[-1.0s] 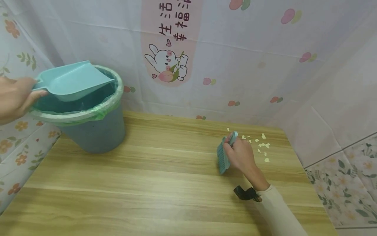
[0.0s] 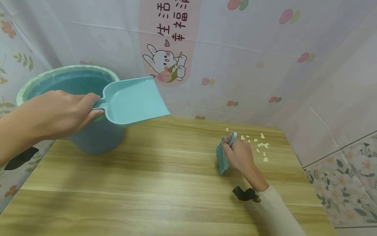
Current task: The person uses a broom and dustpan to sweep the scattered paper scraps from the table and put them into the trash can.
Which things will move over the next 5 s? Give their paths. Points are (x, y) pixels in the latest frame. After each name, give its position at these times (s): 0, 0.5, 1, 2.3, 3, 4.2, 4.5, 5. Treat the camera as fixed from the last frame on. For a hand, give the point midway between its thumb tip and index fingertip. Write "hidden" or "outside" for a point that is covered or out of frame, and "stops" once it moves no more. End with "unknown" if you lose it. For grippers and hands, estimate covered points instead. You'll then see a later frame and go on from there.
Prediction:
light blue dustpan: (133, 101) (159, 124) (173, 144) (184, 156) stops
light blue hand brush: (223, 153) (223, 153) (223, 153) (224, 154) (223, 154) (223, 154) (227, 155) (247, 138)
left hand: (96, 110) (129, 128) (150, 145) (165, 155) (168, 157) stops
right hand: (229, 147) (228, 145) (228, 145) (229, 146) (229, 146) (230, 147) (234, 145) (253, 127)

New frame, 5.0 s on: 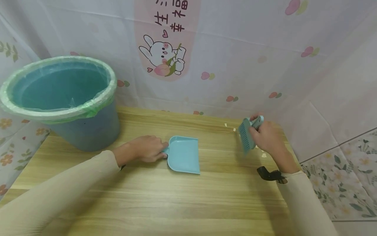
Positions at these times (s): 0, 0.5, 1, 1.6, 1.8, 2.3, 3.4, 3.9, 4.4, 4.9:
light blue hand brush: (247, 134) (242, 118) (233, 126) (226, 144) (227, 149) (244, 139) (226, 145) (226, 147) (227, 153) (205, 152)
bunch of yellow paper scraps: (242, 134) (242, 134) (242, 134) (242, 134) (242, 134) (242, 134) (221, 151) (218, 155) (215, 157) (199, 153)
right hand: (254, 123) (244, 117) (234, 127) (229, 146) (230, 152) (242, 140) (225, 143) (229, 150) (225, 151) (203, 148)

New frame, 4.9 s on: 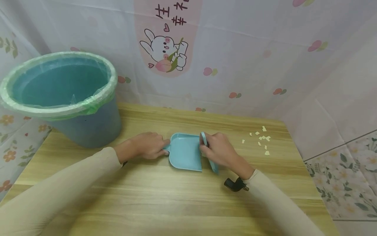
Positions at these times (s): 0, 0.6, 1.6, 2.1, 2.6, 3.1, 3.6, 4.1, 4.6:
light blue dustpan: (185, 151) (185, 152) (184, 151) (185, 152) (185, 151) (184, 149) (185, 142) (186, 129) (174, 109)
light blue hand brush: (207, 149) (203, 145) (200, 146) (210, 141) (221, 147) stops
bunch of yellow paper scraps: (201, 150) (182, 145) (182, 146) (182, 146) (182, 146) (182, 144) (183, 137) (183, 124) (171, 104)
left hand: (167, 151) (167, 151) (167, 151) (167, 151) (167, 151) (166, 148) (164, 141) (160, 128) (144, 110)
right hand: (205, 146) (205, 137) (202, 138) (216, 132) (225, 138) stops

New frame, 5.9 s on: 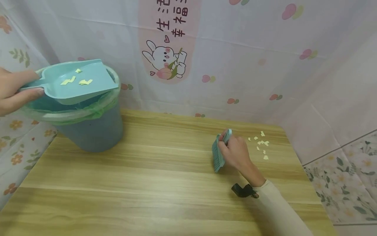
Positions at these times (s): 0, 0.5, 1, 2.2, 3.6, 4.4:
light blue dustpan: hidden (57, 79) (58, 82) (60, 73) (158, 114) (187, 139)

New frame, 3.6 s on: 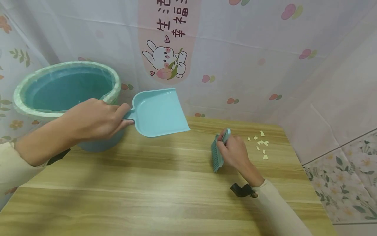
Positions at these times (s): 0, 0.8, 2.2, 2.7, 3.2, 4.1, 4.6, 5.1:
light blue dustpan: (158, 113) (187, 139) (189, 157) stops
light blue hand brush: (218, 151) (218, 151) (218, 152) (218, 151) (217, 152) (217, 151) (229, 149) (263, 143)
left hand: (128, 119) (163, 142) (172, 155) stops
right hand: (222, 141) (223, 142) (222, 142) (222, 142) (222, 142) (222, 142) (236, 140) (270, 132)

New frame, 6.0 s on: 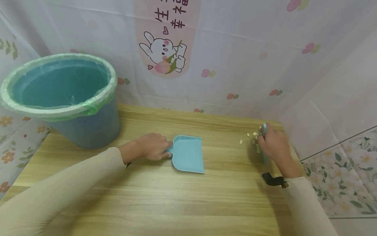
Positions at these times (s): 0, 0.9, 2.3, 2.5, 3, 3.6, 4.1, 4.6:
light blue hand brush: (263, 142) (240, 144) (243, 142) (247, 144) (239, 148) (222, 146) (235, 144) (222, 145)
bunch of yellow paper scraps: (255, 140) (237, 147) (231, 154) (231, 154) (228, 153) (219, 151) stops
right hand: (267, 134) (243, 141) (243, 143) (248, 145) (238, 143) (225, 147) (238, 144) (223, 144)

